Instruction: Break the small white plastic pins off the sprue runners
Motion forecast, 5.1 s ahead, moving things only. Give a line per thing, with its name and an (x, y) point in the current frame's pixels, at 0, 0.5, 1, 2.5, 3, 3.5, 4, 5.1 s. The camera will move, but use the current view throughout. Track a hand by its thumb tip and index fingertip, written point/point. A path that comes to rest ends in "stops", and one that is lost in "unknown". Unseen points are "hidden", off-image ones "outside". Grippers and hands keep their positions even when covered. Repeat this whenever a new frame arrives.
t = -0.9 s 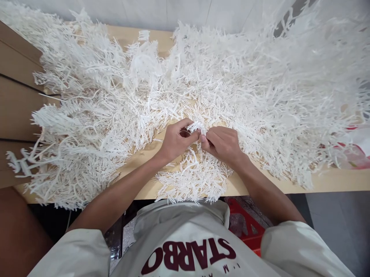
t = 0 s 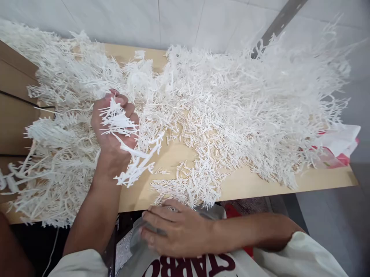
white plastic sprue runner with pins: (127, 140) (143, 143) (158, 150) (187, 149) (188, 150) (185, 143) (187, 151) (187, 150)
small heap of loose white plastic pins: (191, 185) (221, 134) hidden hidden hidden hidden hidden hidden
left hand: (115, 95)/(113, 96) (135, 101)/(131, 103) (156, 112)/(156, 114) (184, 136)/(181, 139) (188, 133)/(185, 136) (181, 124)/(180, 126) (189, 130)/(182, 138) (186, 127)/(183, 135)
right hand: (158, 239)/(146, 227) (188, 147)/(177, 141) (183, 149)/(176, 149) (189, 140)/(192, 145) (193, 140)/(196, 145) (195, 133)/(194, 133) (188, 141)/(195, 147) (191, 139)/(201, 148)

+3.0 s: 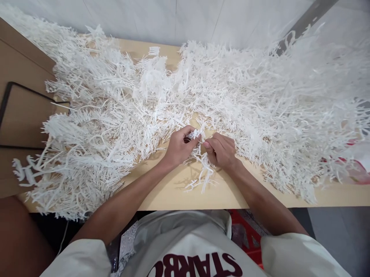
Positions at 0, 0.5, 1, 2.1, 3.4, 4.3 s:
white plastic sprue runner with pins: (199, 154) (197, 147) (198, 155) (198, 154) (200, 152) (195, 156)
left hand: (201, 136)/(197, 139) (194, 127)/(192, 128) (202, 133)/(194, 141) (199, 130)/(195, 138) (200, 137)/(199, 135) (195, 133)/(194, 134)
right hand: (205, 144)/(208, 149) (209, 137)/(207, 136) (200, 145)/(206, 151) (203, 142)/(213, 153) (207, 135)/(207, 125) (201, 142)/(201, 143)

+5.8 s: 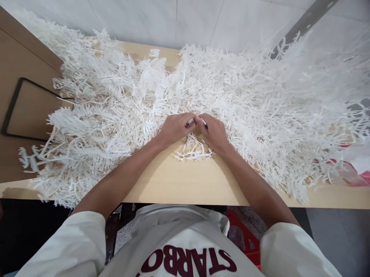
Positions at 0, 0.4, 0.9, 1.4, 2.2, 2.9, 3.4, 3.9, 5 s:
white plastic sprue runner with pins: (194, 142) (194, 142) (197, 134) (197, 137) (197, 136) (196, 135) (187, 130) (196, 136) (196, 135)
left hand: (193, 121)/(194, 122) (192, 118)/(190, 121) (199, 123)/(194, 110) (194, 121)/(195, 121) (190, 119)/(190, 120) (189, 118)/(191, 119) (184, 111)/(185, 113) (188, 117)/(192, 118) (188, 117)/(190, 119)
right hand: (197, 119)/(197, 124) (197, 124)/(200, 133) (198, 120)/(197, 110) (205, 115)/(205, 112) (203, 114)/(205, 123) (203, 116)/(204, 122) (199, 126)/(200, 129) (202, 117)/(203, 123) (200, 119)/(199, 120)

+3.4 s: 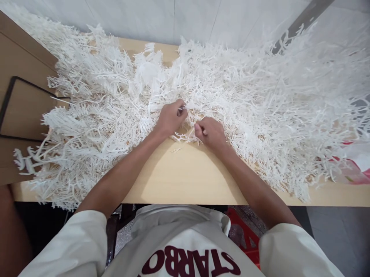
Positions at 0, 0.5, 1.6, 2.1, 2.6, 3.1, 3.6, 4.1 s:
white plastic sprue runner with pins: (186, 129) (195, 135) (196, 134) (195, 135) (194, 136) (197, 124) (198, 134) (197, 137)
left hand: (183, 110)/(184, 111) (188, 116)/(191, 117) (187, 116)/(189, 118) (186, 118)/(191, 116) (184, 117)/(191, 116) (184, 115)/(188, 114) (191, 118)/(191, 120) (190, 121)/(190, 124)
right hand: (198, 125)/(199, 128) (202, 116)/(202, 122) (199, 118)/(199, 118) (198, 121)/(201, 127) (200, 121)/(202, 128) (203, 123)/(203, 118) (201, 121)/(200, 122) (203, 128)/(208, 132)

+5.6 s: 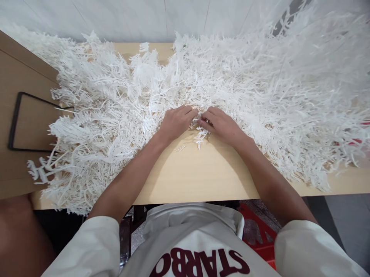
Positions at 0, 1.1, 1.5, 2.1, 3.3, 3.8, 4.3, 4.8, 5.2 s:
white plastic sprue runner with pins: (199, 131) (200, 134) (202, 134) (202, 135) (203, 136) (203, 134) stops
left hand: (190, 114)/(194, 115) (194, 114)/(191, 117) (197, 116)/(189, 120) (197, 118)/(191, 121) (196, 120)/(195, 123) (195, 121)/(197, 123) (196, 120)/(194, 123) (203, 122)/(196, 124) (200, 118)/(191, 124)
right hand: (200, 122)/(204, 125) (202, 116)/(204, 113) (206, 113)/(206, 116) (205, 115)/(205, 117) (201, 119)/(203, 120) (214, 123)/(211, 121) (204, 115)/(204, 111) (215, 117)/(209, 117) (219, 105)/(211, 106)

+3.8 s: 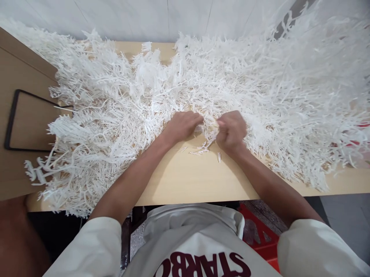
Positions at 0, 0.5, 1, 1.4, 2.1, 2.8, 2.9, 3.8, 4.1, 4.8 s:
white plastic sprue runner with pins: (205, 135) (208, 137) (208, 136) (208, 135) (210, 130) (212, 133) (212, 133) (205, 127) (207, 127) hidden
left hand: (197, 121)/(199, 124) (199, 121)/(196, 124) (206, 123)/(198, 125) (204, 119)/(194, 125) (201, 111)/(201, 101) (199, 113)/(200, 113) (199, 112)/(199, 112) (193, 104)/(192, 107) (197, 113)/(195, 114) (180, 93)/(182, 98)
right hand: (218, 124)/(214, 122) (207, 116)/(207, 112) (219, 118)/(213, 119) (224, 106)/(215, 107) (226, 104)/(218, 109) (213, 112)/(209, 115) (216, 110)/(212, 115) (237, 108)/(227, 106) (211, 115)/(209, 110) (208, 133)/(214, 141)

